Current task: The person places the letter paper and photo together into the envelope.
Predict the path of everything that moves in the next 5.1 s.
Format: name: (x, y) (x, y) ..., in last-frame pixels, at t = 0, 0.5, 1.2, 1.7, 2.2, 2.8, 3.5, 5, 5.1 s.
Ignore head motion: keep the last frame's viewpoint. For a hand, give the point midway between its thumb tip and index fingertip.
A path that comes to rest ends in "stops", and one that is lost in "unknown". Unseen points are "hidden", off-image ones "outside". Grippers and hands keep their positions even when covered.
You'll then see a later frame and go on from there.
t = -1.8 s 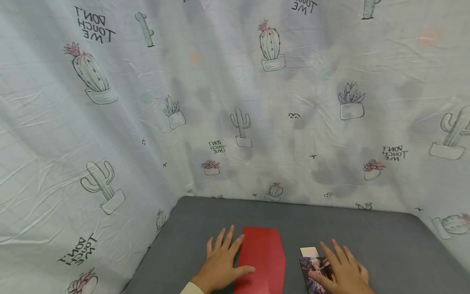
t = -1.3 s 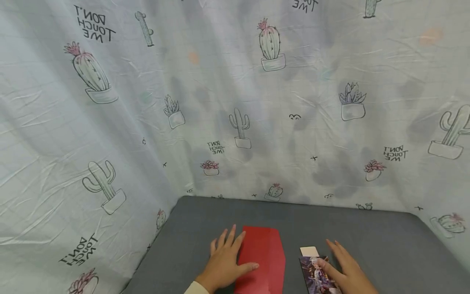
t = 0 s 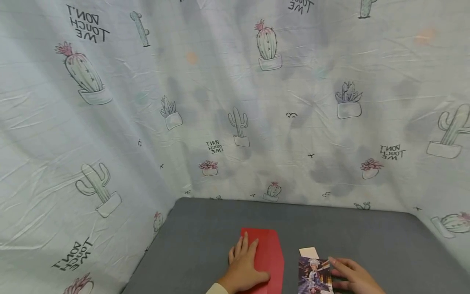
red envelope: (259, 263) (259, 262) (259, 256) (260, 252) (260, 249) stops
anime character photo: (315, 278) (313, 276) (309, 265) (303, 253) (297, 248) (289, 251) (281, 255) (275, 258) (275, 259)
left hand: (264, 258) (262, 259) (262, 252) (263, 247) stops
right hand: (336, 266) (326, 272) (321, 265) (316, 253) (310, 246) (300, 248) (291, 251) (283, 254) (283, 254)

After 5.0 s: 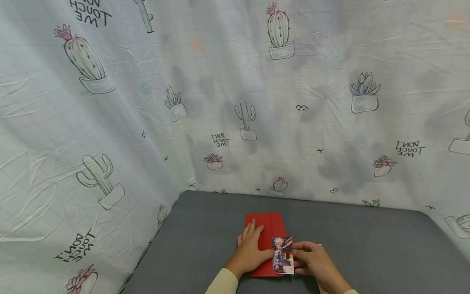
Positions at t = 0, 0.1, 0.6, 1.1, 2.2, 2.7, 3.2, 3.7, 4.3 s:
right hand: (289, 252) (288, 252) (286, 253) (284, 254) (282, 255) (279, 257) (276, 258) (273, 257) (270, 256)

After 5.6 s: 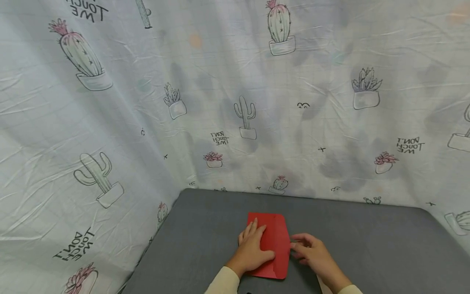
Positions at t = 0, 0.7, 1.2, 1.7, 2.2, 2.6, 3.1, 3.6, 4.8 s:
folded cream letter paper: (322, 283) (322, 283) (322, 283) (322, 283) (322, 283) (320, 270) (321, 270) (320, 265) (317, 256)
right hand: (289, 242) (309, 240) (321, 240) (327, 241) (336, 243) (332, 250) (326, 260) (324, 255) (326, 249)

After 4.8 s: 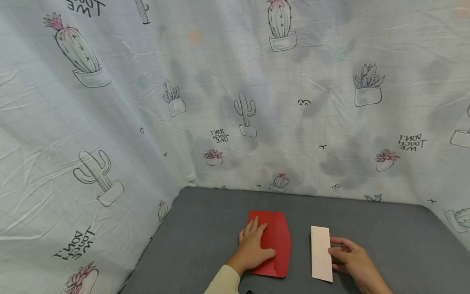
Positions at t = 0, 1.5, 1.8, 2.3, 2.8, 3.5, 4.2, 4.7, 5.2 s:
folded cream letter paper: (322, 254) (315, 254) (314, 254) (311, 253) (309, 253) (305, 253) (300, 252) stops
right hand: (327, 246) (323, 248) (322, 247) (318, 247) (317, 247) (312, 248) (308, 246) stops

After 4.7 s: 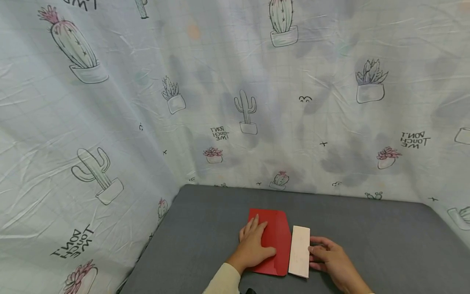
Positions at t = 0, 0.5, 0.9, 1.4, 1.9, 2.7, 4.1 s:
folded cream letter paper: (300, 252) (297, 252) (295, 252) (292, 252) (288, 251) (286, 250) (282, 251)
right hand: (307, 246) (305, 247) (302, 247) (300, 247) (296, 248) (294, 247) (288, 247)

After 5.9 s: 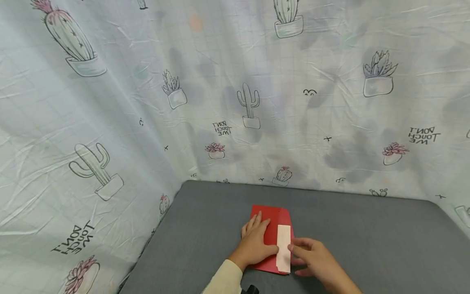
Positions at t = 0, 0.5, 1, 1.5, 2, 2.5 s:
folded cream letter paper: (283, 248) (283, 249) (281, 249) (279, 249) (278, 251) (277, 262)

